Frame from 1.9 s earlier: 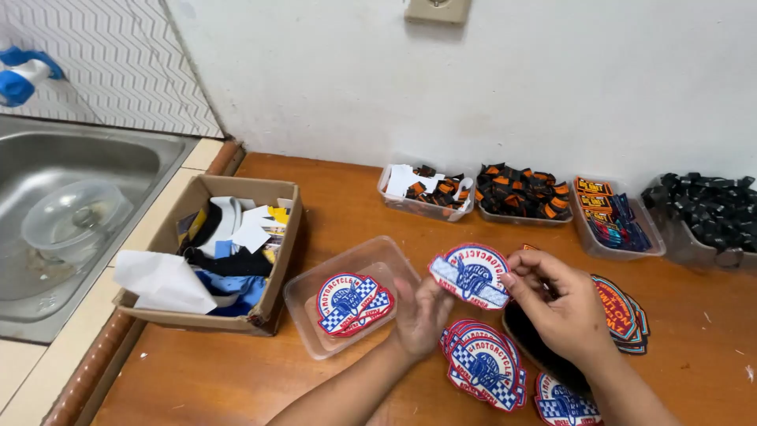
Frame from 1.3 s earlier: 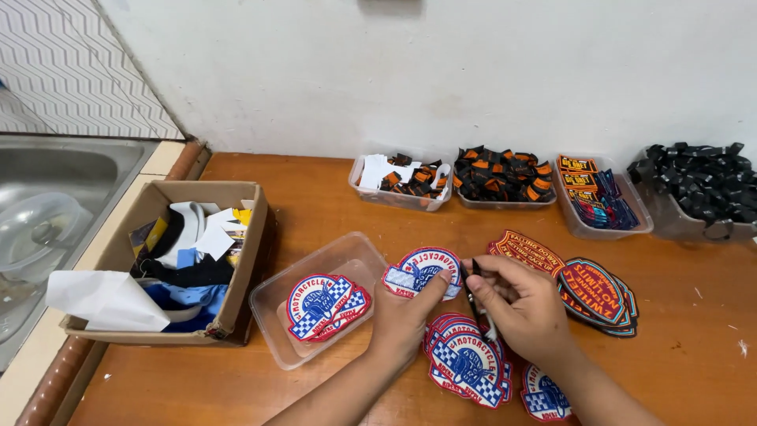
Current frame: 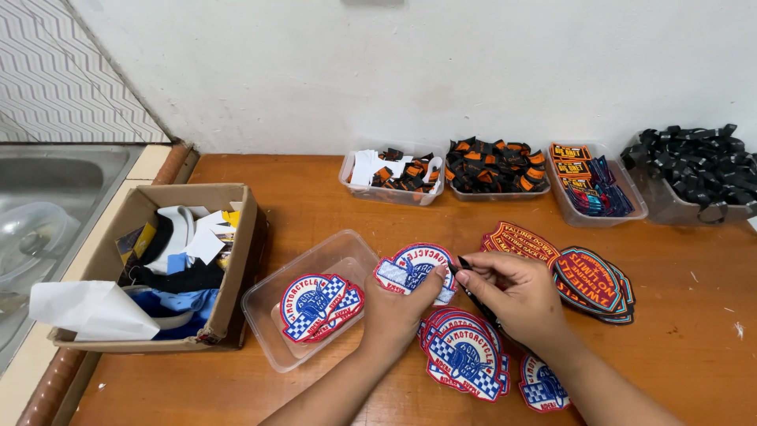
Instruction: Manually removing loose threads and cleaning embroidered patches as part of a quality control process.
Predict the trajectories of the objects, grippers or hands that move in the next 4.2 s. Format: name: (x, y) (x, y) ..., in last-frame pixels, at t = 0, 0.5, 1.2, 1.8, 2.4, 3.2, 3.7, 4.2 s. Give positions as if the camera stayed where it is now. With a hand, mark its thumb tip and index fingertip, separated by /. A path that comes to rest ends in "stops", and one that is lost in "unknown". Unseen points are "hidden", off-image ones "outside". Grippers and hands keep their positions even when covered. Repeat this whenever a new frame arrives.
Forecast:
small black thread snips: (478, 293) (482, 282) (474, 292) (472, 286) (472, 283) (471, 276) stops
right hand: (461, 278)/(461, 258) (475, 267)/(475, 247) (460, 280)/(458, 263) stops

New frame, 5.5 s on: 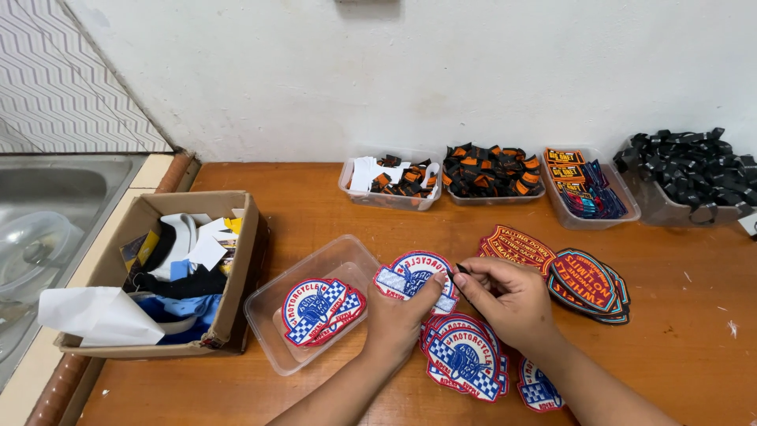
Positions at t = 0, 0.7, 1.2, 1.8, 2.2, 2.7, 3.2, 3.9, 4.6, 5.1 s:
red, white and blue motorcycle patch: (416, 282) (416, 282) (416, 283) (419, 284) (421, 285) (423, 286) (413, 280) (413, 280) (419, 284) (437, 307)
small black thread snips: (468, 279) (468, 280) (473, 280) (476, 278) (473, 276) (478, 278) (462, 275) (470, 282) (495, 281) (483, 299)
left hand: (442, 273)/(439, 281) (439, 272)/(440, 277) (441, 273)/(440, 283) (441, 274)/(442, 289) (446, 275)/(442, 294) (447, 275)/(446, 291) (434, 268)/(433, 282) (432, 267)/(433, 283) (441, 274)/(432, 296) (461, 311)/(453, 307)
right hand: (460, 280)/(460, 267) (458, 283)/(457, 270) (457, 281)/(459, 270) (462, 277)/(461, 270) (464, 279)/(461, 268) (466, 278)/(466, 264) (457, 284)/(459, 271) (456, 285)/(460, 273) (481, 277)/(478, 275) (478, 280)/(503, 293)

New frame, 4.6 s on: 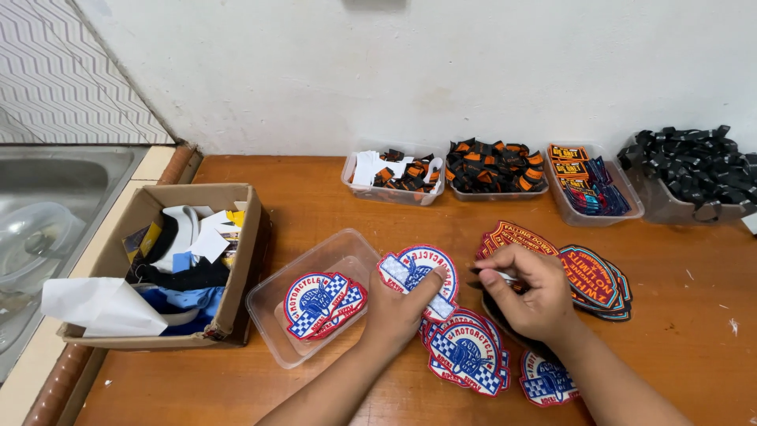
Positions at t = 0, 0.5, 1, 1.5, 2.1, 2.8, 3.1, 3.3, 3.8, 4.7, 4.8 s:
red, white and blue motorcycle patch: (420, 279) (439, 302) (441, 306) (441, 310) (442, 296) (356, 298) (313, 308) (319, 300) stops
red, white and blue motorcycle patch: (465, 354) (465, 354) (465, 354) (465, 354) (465, 354) (465, 354) (461, 342) (459, 334) (453, 314) (454, 282) (452, 281)
small black thread snips: (497, 277) (484, 294) (480, 308) (479, 311) (505, 284) (367, 263) (339, 274) (322, 280) (482, 291) (518, 270) (520, 269)
left hand: (442, 269)/(434, 291) (462, 306)/(454, 302) (460, 307)/(458, 303) (459, 314)/(457, 305) (467, 296)/(461, 288) (479, 335)/(483, 325) (468, 326)/(470, 300) (463, 324)/(467, 295) (438, 274)/(436, 283) (441, 274)/(453, 260) (436, 270)/(453, 257)
right hand: (483, 272)/(480, 271) (480, 275)/(505, 289) (477, 282)/(511, 304) (473, 285)/(508, 305) (481, 344)/(478, 266) (345, 286)/(346, 270) (299, 290)/(287, 287) (326, 284)/(311, 266) (461, 320)/(464, 272) (483, 283)/(480, 255) (483, 279)/(478, 257)

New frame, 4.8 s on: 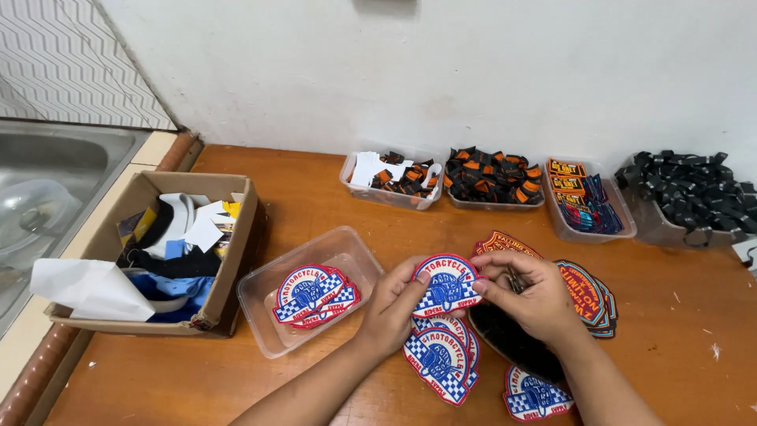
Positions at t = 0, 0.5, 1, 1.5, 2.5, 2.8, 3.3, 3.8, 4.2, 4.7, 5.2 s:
red, white and blue motorcycle patch: (445, 286) (448, 302) (442, 293) (437, 287) (450, 296) (450, 295) (452, 297) stops
small black thread snips: (513, 279) (515, 282) (508, 287) (490, 273) (463, 289) (464, 288) (458, 284) (462, 285) (454, 285) (454, 286) (470, 293)
left hand: (430, 274)/(448, 263) (447, 287)/(451, 278) (440, 274)/(442, 263) (435, 272)/(432, 270) (435, 285)/(455, 275) (435, 285)/(455, 275) (437, 286)/(455, 276) (435, 283)/(454, 275) (435, 285)/(452, 281) (434, 284)/(451, 278) (443, 287)/(449, 282)
right hand: (476, 287)/(472, 264) (488, 272)/(473, 268) (469, 299)/(477, 241) (494, 273)/(479, 271) (459, 291)/(461, 268) (460, 291)/(461, 269) (459, 293)/(459, 271) (460, 294)/(457, 277) (459, 295)/(454, 280) (457, 298)/(453, 281) (461, 294)/(461, 274)

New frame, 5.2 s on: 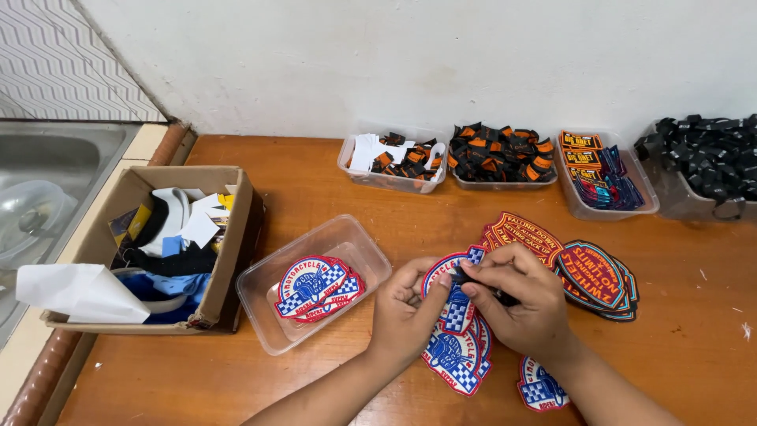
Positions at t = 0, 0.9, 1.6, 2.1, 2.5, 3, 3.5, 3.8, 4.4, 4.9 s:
small black thread snips: (477, 283) (485, 280) (465, 276) (462, 275) (460, 277) (460, 277) (459, 280) (481, 277) (500, 282) (540, 256)
left hand: (447, 277)/(454, 271) (448, 277)/(459, 261) (450, 285)/(467, 269) (449, 286)/(466, 270) (448, 285)/(464, 267) (445, 283)/(451, 281) (445, 285)/(447, 295) (437, 276)/(448, 284) (436, 268)/(450, 283) (447, 276)/(456, 272)
right hand: (467, 284)/(467, 263) (473, 275)/(478, 258) (464, 286)/(467, 264) (465, 287)/(465, 267) (466, 290)/(462, 273) (465, 289)/(463, 273) (462, 290)/(459, 274) (483, 281)/(475, 270) (472, 278)/(470, 265) (537, 262)/(535, 237)

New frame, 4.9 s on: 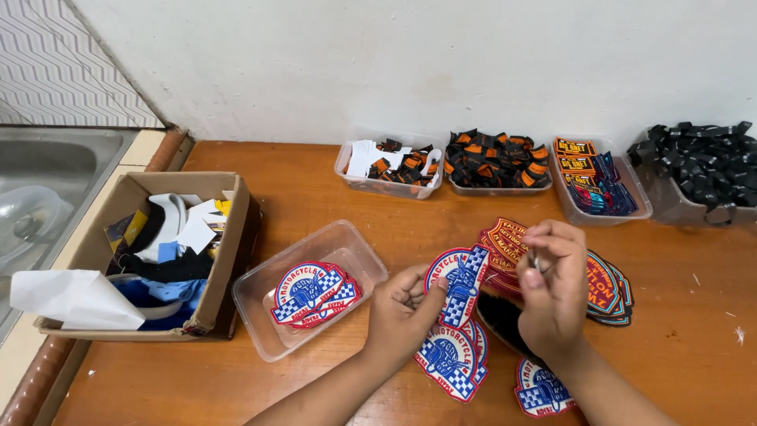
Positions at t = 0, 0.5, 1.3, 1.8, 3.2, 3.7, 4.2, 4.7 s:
red, white and blue motorcycle patch: (458, 284) (460, 292) (459, 295) (458, 297) (457, 301) (448, 305) (447, 312) (447, 318)
small black thread snips: (535, 260) (466, 279) (465, 282) (465, 283) (465, 292) (477, 296) stops
left hand: (443, 281)/(452, 277) (448, 289)/(461, 281) (446, 289)/(460, 286) (446, 292)/(460, 289) (447, 293)/(455, 298) (438, 287)/(455, 285) (444, 290)/(446, 305) (445, 292)/(449, 311)
right hand: (532, 267)/(530, 242) (463, 288)/(465, 263) (460, 291)/(463, 263) (459, 294)/(465, 267) (460, 300)/(459, 282) (460, 304)/(460, 280) stops

